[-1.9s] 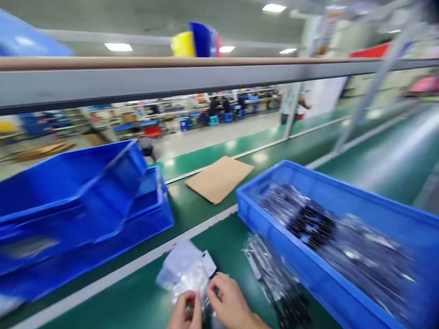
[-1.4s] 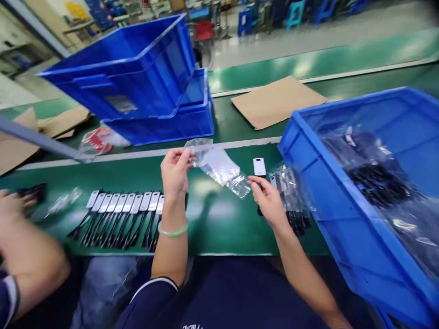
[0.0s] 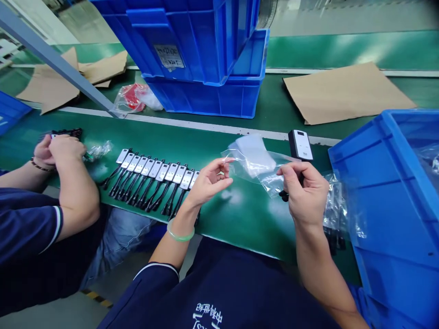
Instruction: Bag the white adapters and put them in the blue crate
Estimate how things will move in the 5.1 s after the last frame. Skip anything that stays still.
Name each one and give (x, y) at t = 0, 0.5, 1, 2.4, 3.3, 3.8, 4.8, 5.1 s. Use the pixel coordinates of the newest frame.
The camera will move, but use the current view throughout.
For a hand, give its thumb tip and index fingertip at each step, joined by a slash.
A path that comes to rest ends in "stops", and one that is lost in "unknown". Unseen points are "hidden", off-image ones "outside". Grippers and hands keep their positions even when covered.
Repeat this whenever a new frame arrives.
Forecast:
white adapter with black cable: (300, 148) (315, 145) (315, 150) (275, 178) (276, 120) (284, 154) (315, 214) (279, 231)
clear plastic bag: (272, 185) (272, 185) (272, 185) (231, 190) (228, 182) (232, 182) (248, 189) (252, 195)
flat clear plastic bag: (254, 166) (260, 167) (262, 170) (236, 224) (255, 142) (249, 150) stops
left hand: (232, 180)/(232, 163) (220, 177)/(215, 180) (226, 171)/(229, 173) (239, 201)/(239, 199) (229, 186)/(231, 182) (236, 200)/(236, 203) (256, 206)/(254, 210) (265, 217)/(265, 221)
right hand: (285, 168)/(280, 173) (296, 166)/(292, 171) (301, 169)/(297, 174) (251, 201)/(257, 191) (270, 136)/(271, 138) (274, 170)/(273, 165) (290, 237)/(282, 222) (289, 261)/(276, 256)

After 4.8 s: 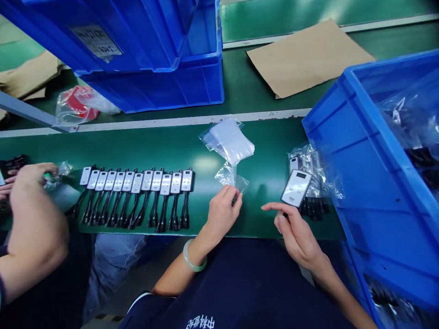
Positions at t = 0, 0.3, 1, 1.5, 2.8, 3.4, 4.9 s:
white adapter with black cable: (296, 190) (266, 214) (263, 210) (265, 215) (241, 208) (225, 201) (230, 209)
clear plastic bag: (231, 179) (238, 184) (242, 186) (242, 187) (228, 200) (218, 192) (236, 210)
left hand: (240, 195)/(239, 199) (252, 203)/(253, 207) (259, 208)/(257, 211) (260, 209)/(258, 211) (247, 211)/(247, 214) (233, 212)/(233, 215) (224, 202)/(222, 204)
right hand: (276, 218)/(267, 205) (280, 240)/(268, 238) (273, 222)/(271, 217) (276, 236)/(278, 233) (259, 226)/(255, 226) (243, 222)/(239, 222) (248, 211)/(246, 204)

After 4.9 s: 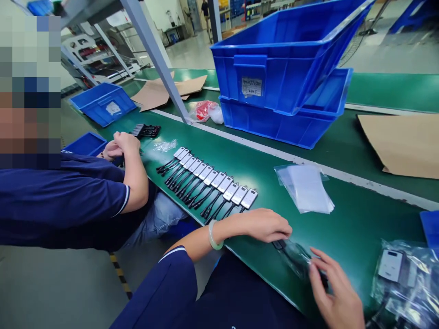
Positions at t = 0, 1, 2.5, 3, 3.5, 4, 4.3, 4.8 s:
white adapter with black cable: (287, 250) (303, 238) (407, 270) hidden hidden hidden hidden hidden
clear plastic bag: (296, 257) (311, 250) (413, 287) hidden hidden hidden hidden hidden
bunch of bagged adapters: (406, 285) (406, 285) (406, 285) (414, 302) (408, 292) (399, 274) (372, 264) (402, 278)
left hand: (287, 240)/(282, 241) (306, 214)/(300, 216) (407, 265)/outside (408, 267)/outside (368, 248)/(431, 288) (355, 238)/outside (417, 220)/outside (411, 173)/(435, 132)
right hand: (308, 269)/(306, 259) (335, 296)/(348, 321) (344, 275)/(338, 266) (345, 282)/(340, 272) (430, 307)/(422, 290) (370, 256)/(432, 245) (339, 238)/(408, 226) (378, 257)/outside

